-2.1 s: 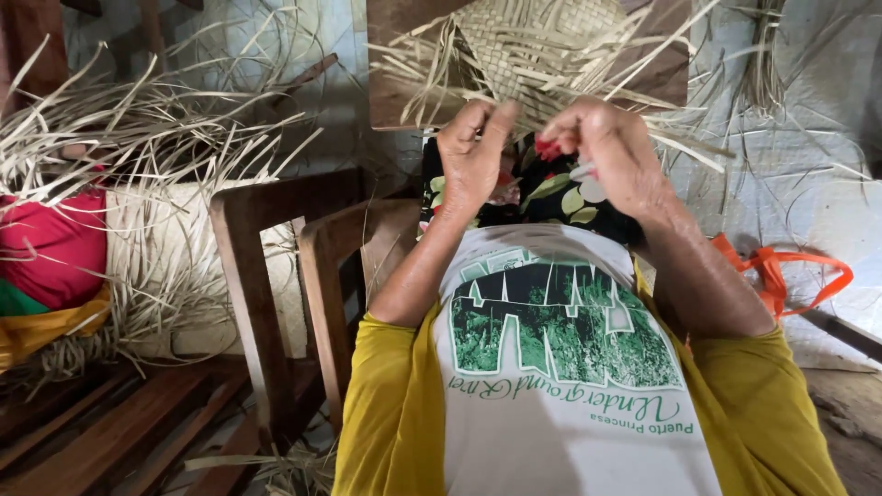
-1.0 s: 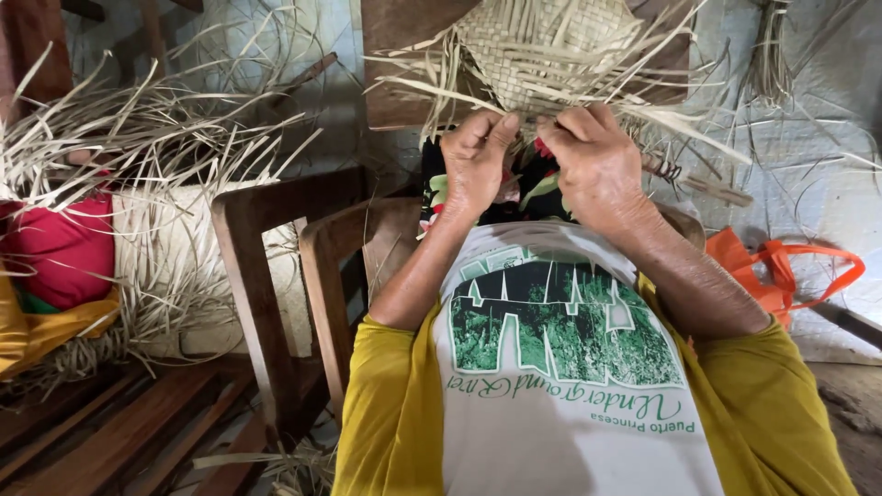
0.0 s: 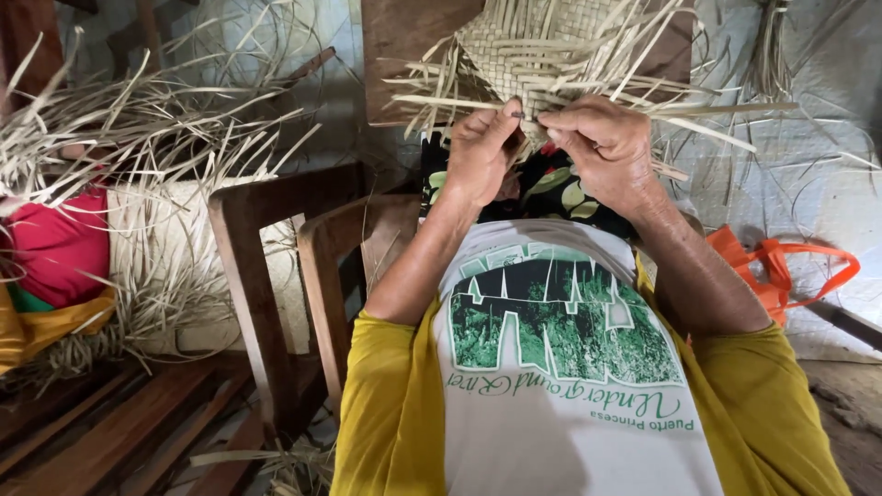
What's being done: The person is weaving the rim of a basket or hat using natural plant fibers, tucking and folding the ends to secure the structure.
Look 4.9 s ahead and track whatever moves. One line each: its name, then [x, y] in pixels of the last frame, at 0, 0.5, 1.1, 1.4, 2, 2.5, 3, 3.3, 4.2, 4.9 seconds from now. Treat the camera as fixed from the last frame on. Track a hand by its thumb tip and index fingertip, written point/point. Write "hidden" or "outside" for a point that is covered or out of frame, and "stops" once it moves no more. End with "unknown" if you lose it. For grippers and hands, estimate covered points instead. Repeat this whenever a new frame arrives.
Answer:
left hand: [522, 97]/[512, 132] [507, 133]/[508, 126] [511, 121]/[505, 127] [515, 126]/[508, 129] [499, 130]/[475, 112] [507, 121]/[491, 147] [522, 120]/[507, 126] [525, 111]/[510, 125] [501, 106]/[487, 141] [483, 101]/[488, 130]
right hand: [546, 126]/[539, 117] [549, 130]/[543, 120] [548, 138]/[549, 124] [547, 137]/[547, 125] [552, 127]/[544, 112] [541, 125]/[537, 110] [576, 142]/[538, 118] [585, 147]/[548, 120] [587, 118]/[566, 104] [570, 151]/[534, 133]

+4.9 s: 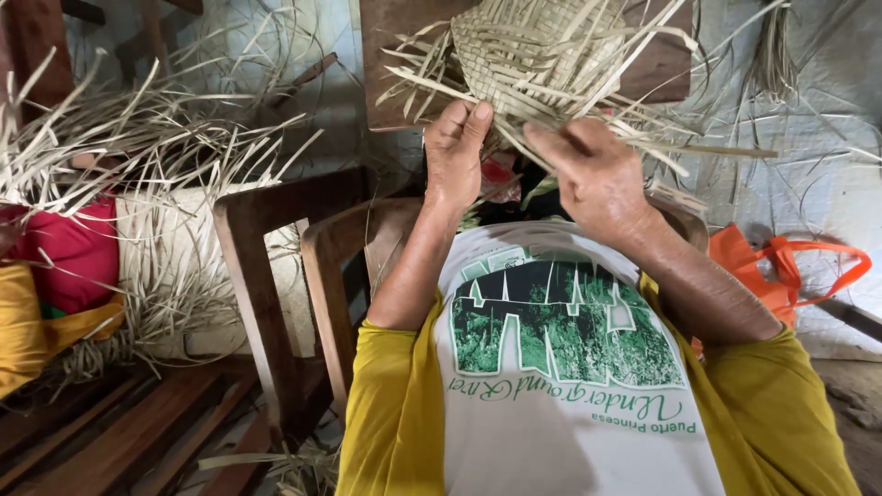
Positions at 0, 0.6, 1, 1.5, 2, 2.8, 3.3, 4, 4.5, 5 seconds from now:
left hand: [480, 104]/[486, 133] [493, 111]/[490, 143] [502, 107]/[493, 136] [501, 122]/[501, 140] [493, 154]/[490, 141] [503, 130]/[496, 131] [511, 131]/[501, 129] [518, 131]/[506, 133] [514, 121]/[494, 139] [509, 107]/[492, 130]
right hand: [569, 152]/[532, 135] [566, 140]/[530, 122] [558, 129]/[526, 117] [544, 129]/[535, 120] [542, 129]/[535, 122] [539, 139]/[536, 130] [537, 137]/[532, 128] [529, 131]/[523, 121] [577, 143]/[537, 125] [601, 177]/[610, 128]

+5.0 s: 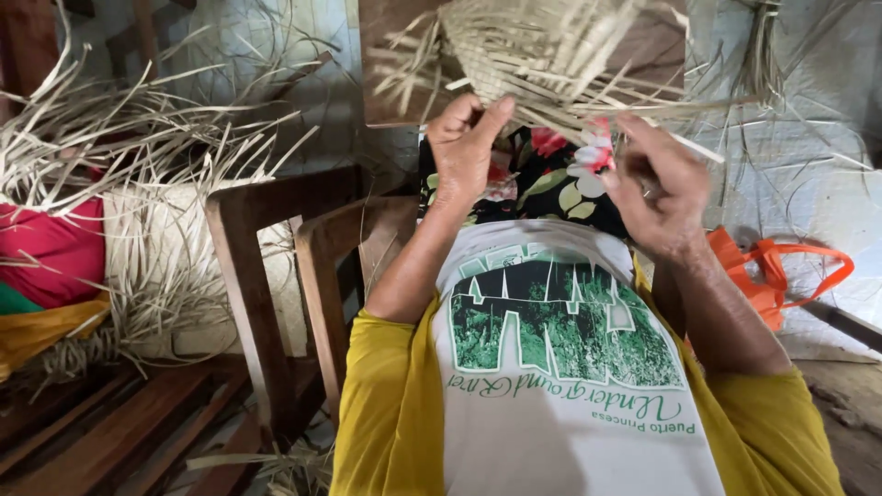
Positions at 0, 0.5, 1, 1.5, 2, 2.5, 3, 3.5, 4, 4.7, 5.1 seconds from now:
partly woven straw basket: [521, 44] [525, 47] [528, 45] [532, 51] [536, 49] stops
left hand: [512, 103]/[494, 126] [511, 118]/[507, 114] [522, 115]/[503, 122] [494, 106]/[487, 146] [508, 113]/[497, 151] [518, 108]/[503, 156] [516, 106]/[518, 130] [499, 163]/[498, 155] [519, 128]/[513, 127] [507, 148]/[489, 149] [532, 123]/[522, 139]
right hand: [603, 173]/[613, 125] [534, 124]/[545, 108] [536, 153]/[540, 156] [565, 128]/[539, 117] [565, 135]/[536, 123] [560, 132]/[536, 124] [544, 130]/[544, 117] [542, 132]/[543, 123] [542, 132]/[544, 120] [553, 127]/[552, 119] [539, 132]/[542, 117]

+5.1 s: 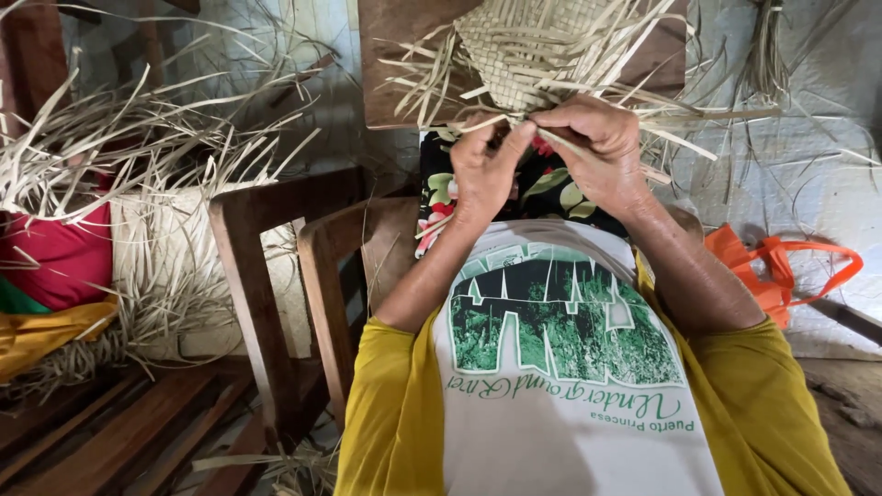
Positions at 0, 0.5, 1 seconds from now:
left hand: [529, 125]/[519, 140] [522, 123]/[519, 121] [493, 108]/[491, 111]
right hand: [536, 133]/[538, 119] [572, 145]/[534, 119] [610, 154]/[563, 125]

